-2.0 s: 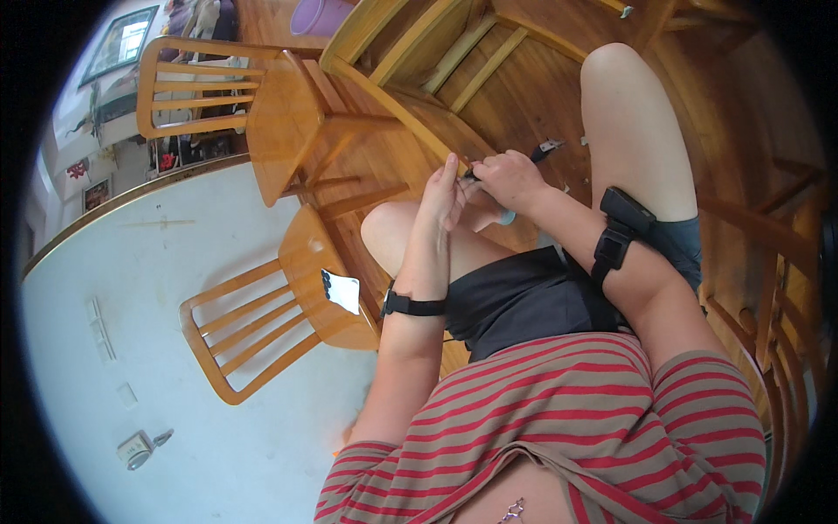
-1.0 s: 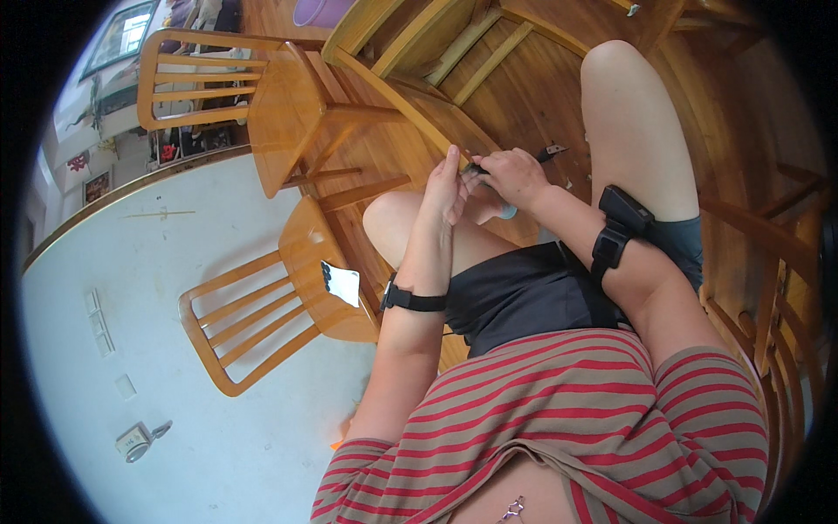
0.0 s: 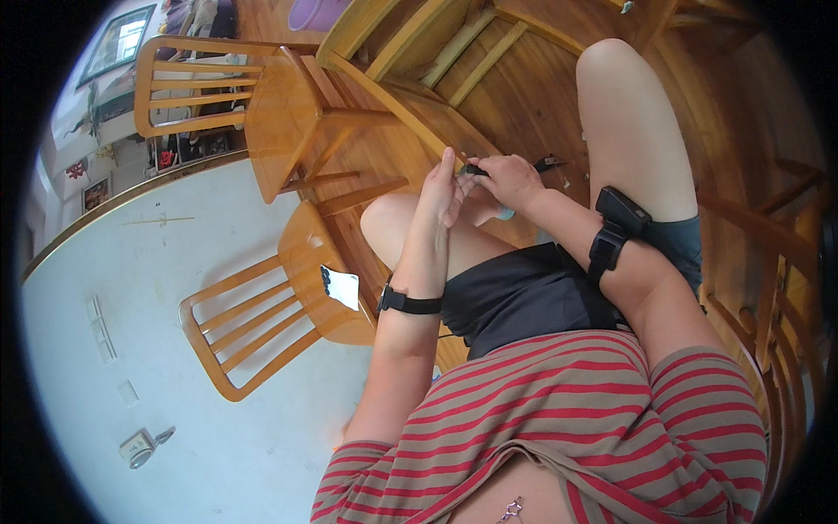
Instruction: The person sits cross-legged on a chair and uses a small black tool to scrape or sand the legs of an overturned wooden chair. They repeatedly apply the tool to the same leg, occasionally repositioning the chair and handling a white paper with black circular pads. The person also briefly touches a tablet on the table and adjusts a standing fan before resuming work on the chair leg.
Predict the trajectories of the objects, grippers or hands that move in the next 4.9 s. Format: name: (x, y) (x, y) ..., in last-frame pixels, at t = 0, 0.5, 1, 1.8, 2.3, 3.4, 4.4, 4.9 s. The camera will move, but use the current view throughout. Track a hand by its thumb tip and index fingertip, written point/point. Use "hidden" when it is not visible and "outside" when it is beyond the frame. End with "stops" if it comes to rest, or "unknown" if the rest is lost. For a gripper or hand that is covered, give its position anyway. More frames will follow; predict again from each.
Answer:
black scraper tool: (511, 168) (507, 167) (508, 165) (506, 162) (555, 168) (500, 198) (498, 195) (491, 193)
left hand: (445, 150)/(467, 155) (445, 149)/(467, 155) (445, 149)/(467, 153) (445, 147)/(468, 152) (461, 160)/(456, 165) (449, 151)/(461, 161) stops
right hand: (479, 176)/(473, 163) (478, 175)/(474, 165) (480, 173)/(476, 166) (473, 178)/(476, 172) (518, 180)/(526, 176) (470, 183)/(473, 193) (469, 187)/(472, 185) (466, 187)/(470, 196)

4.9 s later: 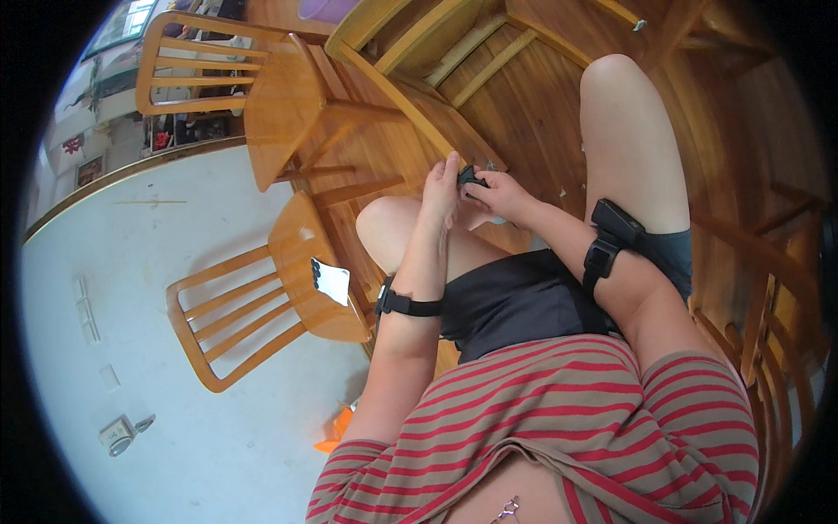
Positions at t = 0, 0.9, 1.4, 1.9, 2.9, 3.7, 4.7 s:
black scraper tool: (490, 196) (486, 203) (524, 177) (529, 174) (518, 212) (479, 247) (470, 303)
white sheet of black pads: (331, 280) (331, 280) (331, 280) (331, 280) (335, 274) (421, 270) (418, 294)
round black pad: hidden hidden hidden hidden hidden (420, 231) (426, 266)
left hand: (450, 152)/(464, 163) (445, 153)/(467, 162) (482, 170)/(470, 170) (431, 177)/(418, 163) (334, 268)/(331, 273) (408, 267)/(397, 241) (414, 287)/(378, 259)
right hand: (466, 188)/(468, 198) (470, 171)/(471, 185) (509, 147)/(508, 155) (522, 131)/(514, 150) (495, 148)/(498, 179) (445, 225)/(443, 214) (444, 278)/(425, 245)

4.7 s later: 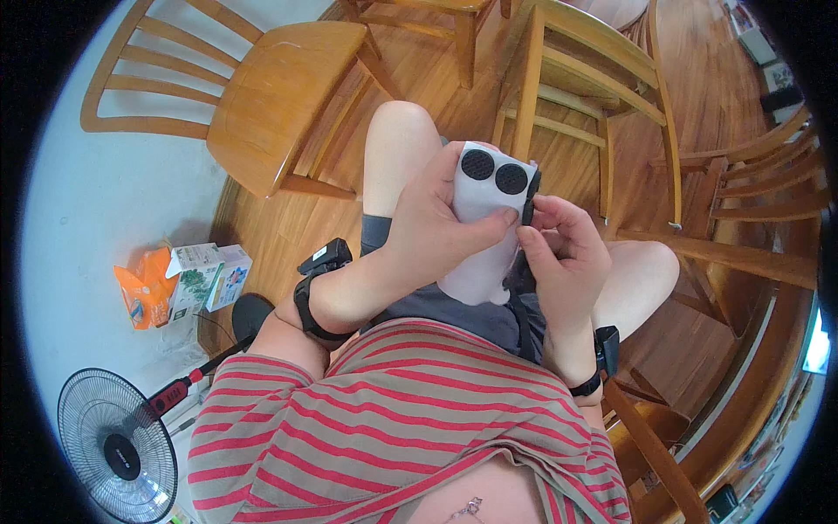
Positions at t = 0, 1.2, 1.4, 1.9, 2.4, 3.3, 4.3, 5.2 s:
black scraper tool: (521, 266) (520, 245) (527, 241) (512, 244) (509, 232) (511, 214) (518, 212) (524, 234)
white sheet of black pads: (487, 220) (287, 141) stops
round black pad: (528, 212) (520, 190) (520, 192) (503, 197) (505, 186) (499, 173) (501, 172) (505, 165)
left hand: (507, 215)/(498, 165) (272, 129)/(264, 125) (248, 124)/(234, 125) (506, 205)/(510, 188) (498, 186)/(500, 182) (486, 166)/(490, 176) (487, 164)/(491, 174) (509, 173)/(518, 155)
right hand: (518, 230)/(535, 198) (534, 191)/(525, 190) (534, 193)/(525, 193) (515, 195)/(512, 203) (518, 189)/(510, 192) (503, 180)/(509, 179) (507, 178)/(512, 176) (502, 200)/(505, 201)

